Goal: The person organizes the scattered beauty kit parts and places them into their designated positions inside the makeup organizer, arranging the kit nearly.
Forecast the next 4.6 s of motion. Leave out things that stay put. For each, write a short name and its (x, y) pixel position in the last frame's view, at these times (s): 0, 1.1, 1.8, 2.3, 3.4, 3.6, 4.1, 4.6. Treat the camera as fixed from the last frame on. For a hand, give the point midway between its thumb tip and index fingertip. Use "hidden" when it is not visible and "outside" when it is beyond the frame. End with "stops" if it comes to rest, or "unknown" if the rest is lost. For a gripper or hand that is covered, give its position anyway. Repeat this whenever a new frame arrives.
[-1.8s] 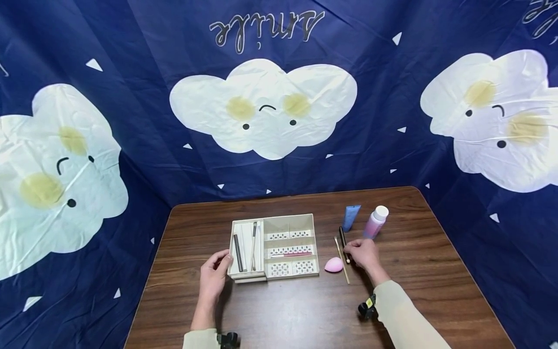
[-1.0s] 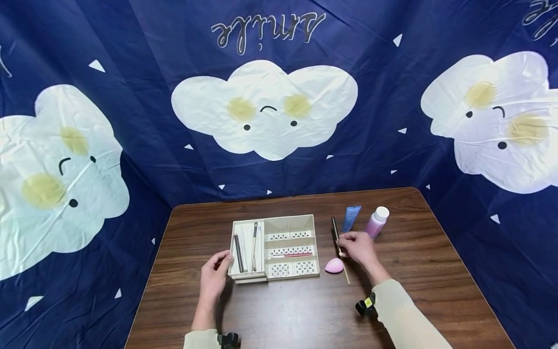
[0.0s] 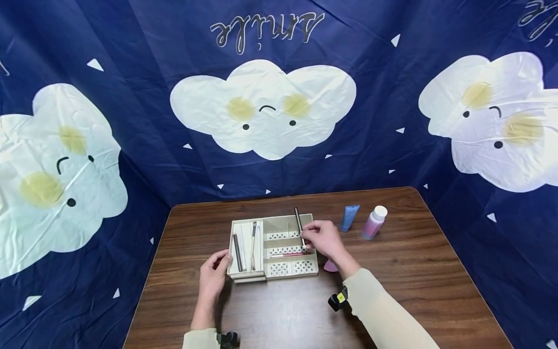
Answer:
black makeup pencil: (300, 229) (255, 240) (250, 244) stops
right hand: (295, 233) (248, 246) (243, 250) (244, 250) (304, 234) (314, 236) (330, 244) (334, 251)

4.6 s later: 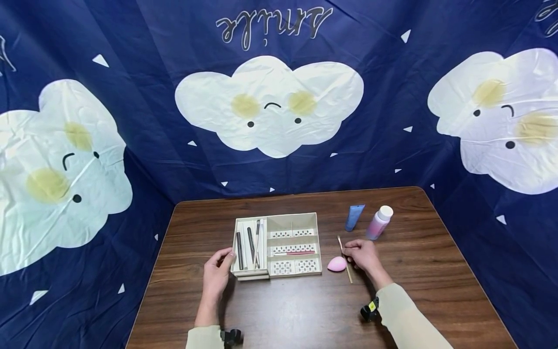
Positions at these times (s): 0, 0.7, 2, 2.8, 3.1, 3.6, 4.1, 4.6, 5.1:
thin gold makeup brush: (345, 260) (346, 257) (345, 247) (324, 238) (308, 236) (284, 237) (265, 242) (259, 244) (259, 245)
right hand: (338, 251) (339, 254) (340, 243) (316, 232) (300, 230) (275, 230) (257, 236) (253, 236) (249, 237)

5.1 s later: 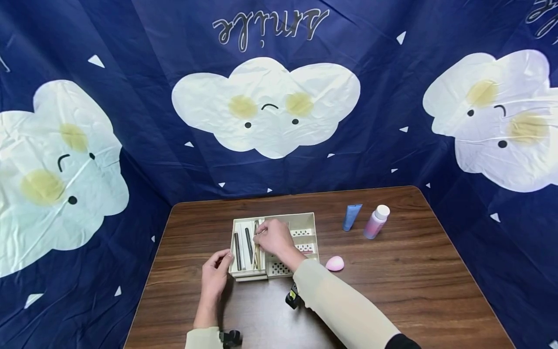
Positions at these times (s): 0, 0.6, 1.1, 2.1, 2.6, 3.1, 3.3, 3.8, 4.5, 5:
pink makeup sponge: (335, 264) (335, 264) (335, 264) (335, 264) (335, 264) (335, 264) (335, 264) (335, 265) (335, 263) (329, 252)
right hand: (247, 237) (258, 230) (276, 229) (315, 236) (322, 243) (326, 253) (327, 256) (328, 262) (329, 260) (324, 250)

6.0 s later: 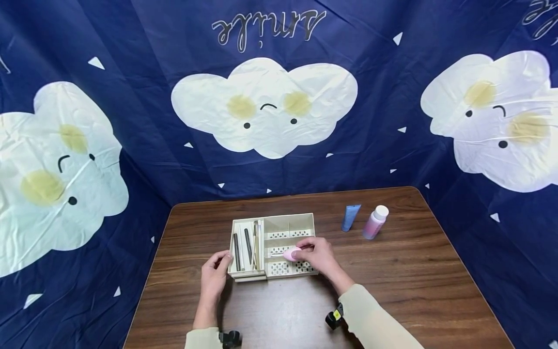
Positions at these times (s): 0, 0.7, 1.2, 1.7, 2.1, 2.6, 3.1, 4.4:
pink makeup sponge: (293, 254) (285, 262) (285, 269) stops
right hand: (287, 253) (277, 261) (278, 264) (281, 261) (288, 253) (310, 243) (331, 238) (373, 231)

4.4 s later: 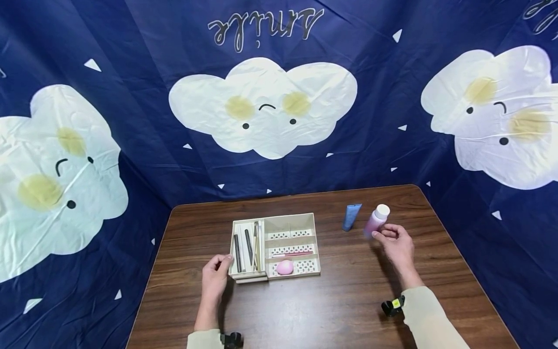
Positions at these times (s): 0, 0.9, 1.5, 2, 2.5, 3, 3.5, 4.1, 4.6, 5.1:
pink bottle with white cap: (377, 221) (377, 221) (378, 221) (371, 219) (350, 217) (331, 211) (318, 210) (305, 214) (302, 218) (300, 221)
right hand: (373, 230) (373, 221) (374, 221) (369, 216) (348, 215) (327, 209) (314, 208) (299, 210) (296, 215) (292, 220)

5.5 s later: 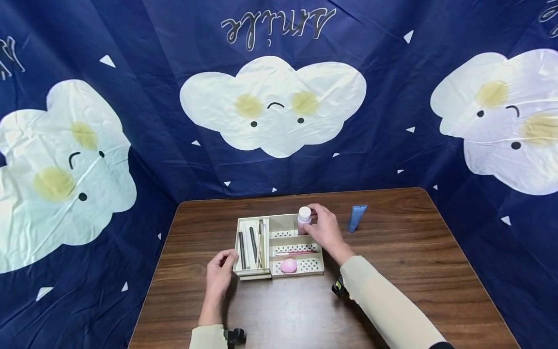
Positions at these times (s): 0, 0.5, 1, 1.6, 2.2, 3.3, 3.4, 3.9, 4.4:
right hand: (298, 217) (301, 216) (314, 212) (333, 213) (349, 214) (356, 215) stops

